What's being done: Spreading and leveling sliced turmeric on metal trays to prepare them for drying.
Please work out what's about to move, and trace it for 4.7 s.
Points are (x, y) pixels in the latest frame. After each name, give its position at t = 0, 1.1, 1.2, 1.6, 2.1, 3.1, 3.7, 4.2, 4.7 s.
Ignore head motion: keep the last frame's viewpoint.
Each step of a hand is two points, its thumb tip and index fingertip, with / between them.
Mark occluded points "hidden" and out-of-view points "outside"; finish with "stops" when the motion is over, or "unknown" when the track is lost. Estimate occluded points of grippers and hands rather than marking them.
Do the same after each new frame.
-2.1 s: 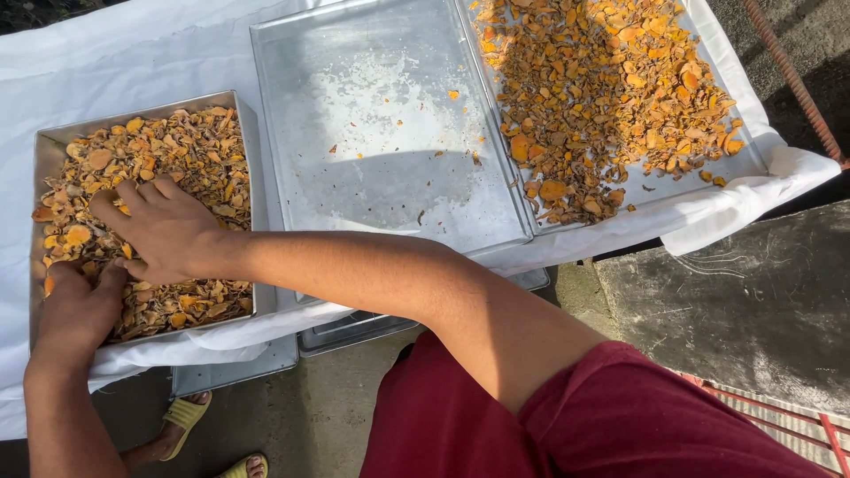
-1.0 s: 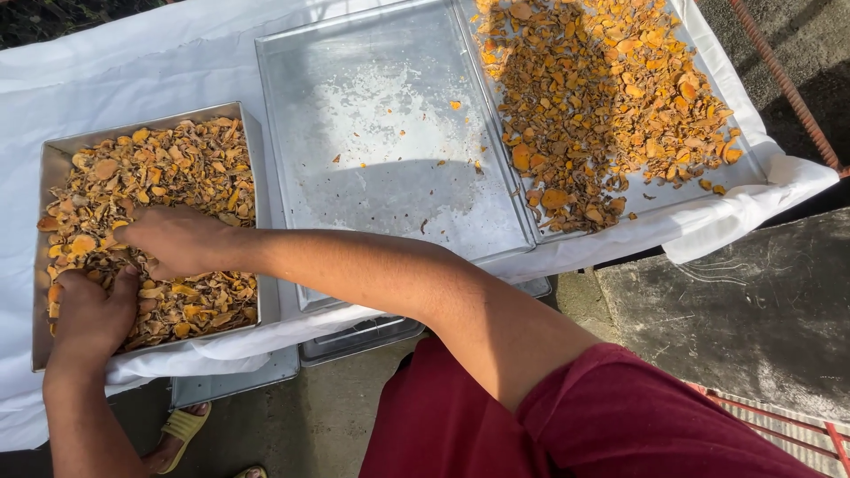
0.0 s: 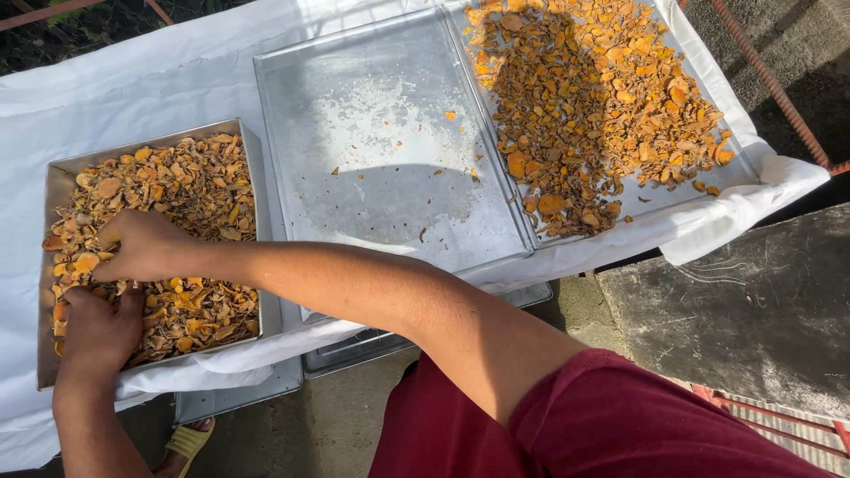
handful of turmeric slices: (106, 259) (591, 132) (605, 145) (649, 158) (650, 156) (692, 152) (705, 152) (676, 154) hidden
left hand: (133, 284)/(99, 298) (331, 198)/(322, 180) (448, 191)/(438, 181) (637, 151)/(634, 164) (603, 186)/(588, 187) (613, 181)/(597, 185) (405, 170)/(402, 167) unknown
right hand: (100, 275)/(129, 253) (561, 108)/(572, 112) (578, 125)/(579, 127) (611, 134)/(615, 152) (615, 161)/(611, 166) (665, 179)/(658, 170) (677, 172)/(676, 158) (652, 178)/(654, 171) (729, 168)/(723, 167)

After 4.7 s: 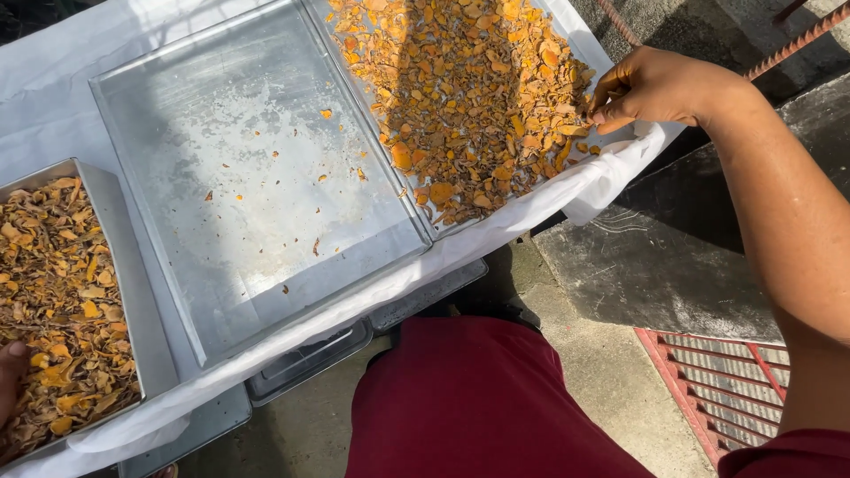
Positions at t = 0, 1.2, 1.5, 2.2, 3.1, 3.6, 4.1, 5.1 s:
handful of turmeric slices: hidden hidden hidden hidden hidden (22, 353) (21, 354) (342, 131)
left hand: (47, 331)/(65, 337) (49, 312)/outside (14, 352)/outside outside outside outside outside outside
right hand: (596, 123)/(591, 122) (109, 307)/(79, 310) (13, 397)/outside (27, 444)/(30, 374) (96, 383)/(34, 370) (70, 356)/(67, 368) (27, 375)/(56, 358) (345, 128)/(331, 131)

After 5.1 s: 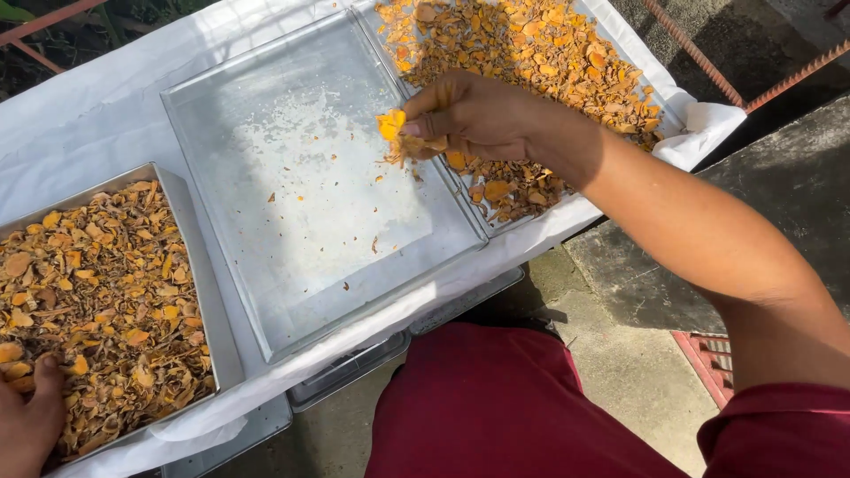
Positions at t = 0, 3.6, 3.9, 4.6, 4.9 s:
handful of turmeric slices: (16, 372) (24, 323) outside outside outside
left hand: (52, 354)/(15, 360) (37, 325)/(30, 357) (16, 299)/(22, 360) outside/(371, 0) outside
right hand: (410, 133)/(395, 136) (459, 167)/(447, 165) (517, 161)/(502, 151) (562, 152)/(555, 149) (567, 151)/(558, 148)

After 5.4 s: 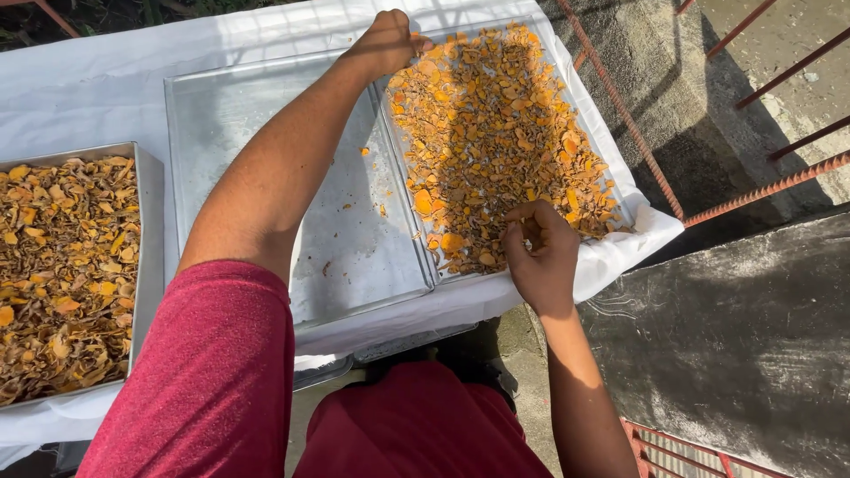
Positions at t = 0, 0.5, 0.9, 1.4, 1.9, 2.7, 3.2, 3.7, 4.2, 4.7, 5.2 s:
left hand: (429, 43)/(406, 46) (363, 111)/(357, 112) (352, 137)/(354, 130) (240, 34)/(243, 39) outside (47, 298)/outside (3, 333)/(3, 338) outside outside outside outside
right hand: (514, 227)/(507, 224) (510, 229)/(501, 224) (506, 232)/(494, 220) (499, 231)/(498, 227) (489, 230)/(487, 220) (253, 245)/(243, 238) (48, 243)/(25, 207) (54, 247)/(23, 204) (67, 256)/(56, 195) (79, 253)/(67, 203) (105, 252)/(80, 221)

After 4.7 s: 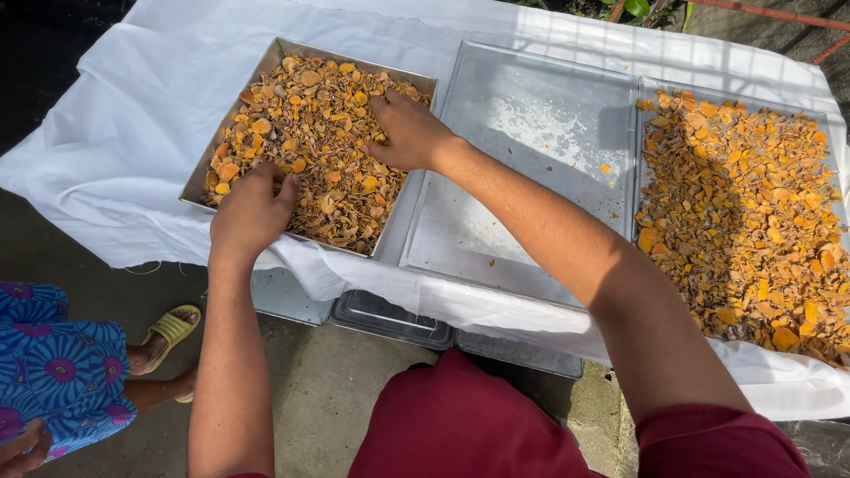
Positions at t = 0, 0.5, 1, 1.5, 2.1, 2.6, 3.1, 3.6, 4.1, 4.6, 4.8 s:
handful of turmeric slices: hidden hidden (364, 129) (346, 139) (352, 138) (715, 78) (797, 116) (785, 117) (771, 105) (757, 84) (764, 77)
right hand: (368, 149)/(374, 107) (374, 156)/(368, 125) (366, 154)/(368, 147) (326, 159)/(362, 136) (322, 123)/(314, 128) (728, 52)/(715, 55) (795, 96)/(808, 102) (758, 99)/(748, 102) (756, 94)/(728, 100) (729, 70)/(733, 78) (749, 60)/(739, 67)

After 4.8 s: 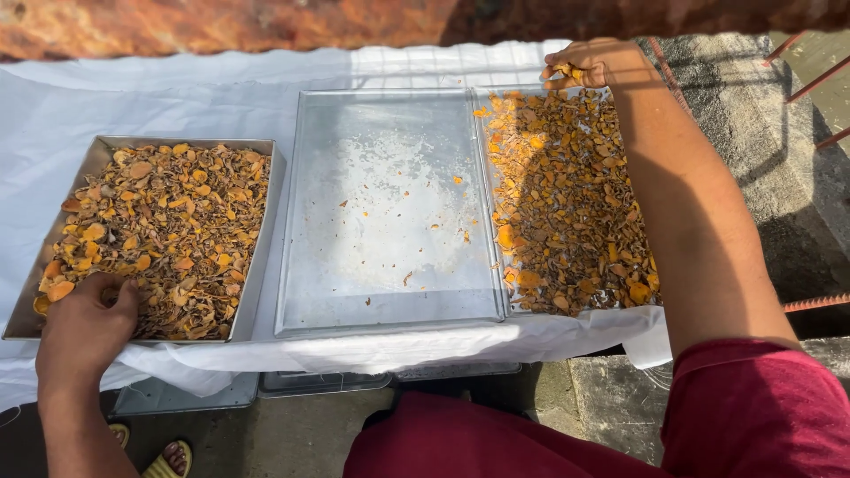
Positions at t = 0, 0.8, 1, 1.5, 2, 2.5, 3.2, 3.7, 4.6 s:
small orange turmeric slice: (457, 179) (457, 179) (457, 179) (457, 179) (457, 179) (457, 179) (457, 179) (427, 161) hidden
handful of turmeric slices: (567, 73) (632, 94) hidden hidden hidden hidden hidden hidden hidden
left hand: (132, 282)/(127, 289) (155, 282)/(87, 269) (169, 288)/(94, 276) (168, 294)/(126, 294) (154, 284)/(138, 293) (153, 283)/(134, 288) (158, 281)/(138, 289) stops
right hand: (549, 62)/(547, 68) (612, 92)/(610, 92) (609, 94)/(613, 95) (585, 96)/(580, 83) (279, 201)/(258, 188) (142, 226)/(128, 174) (149, 222)/(125, 167) (432, 184)/(426, 161) (490, 118)/(486, 114)

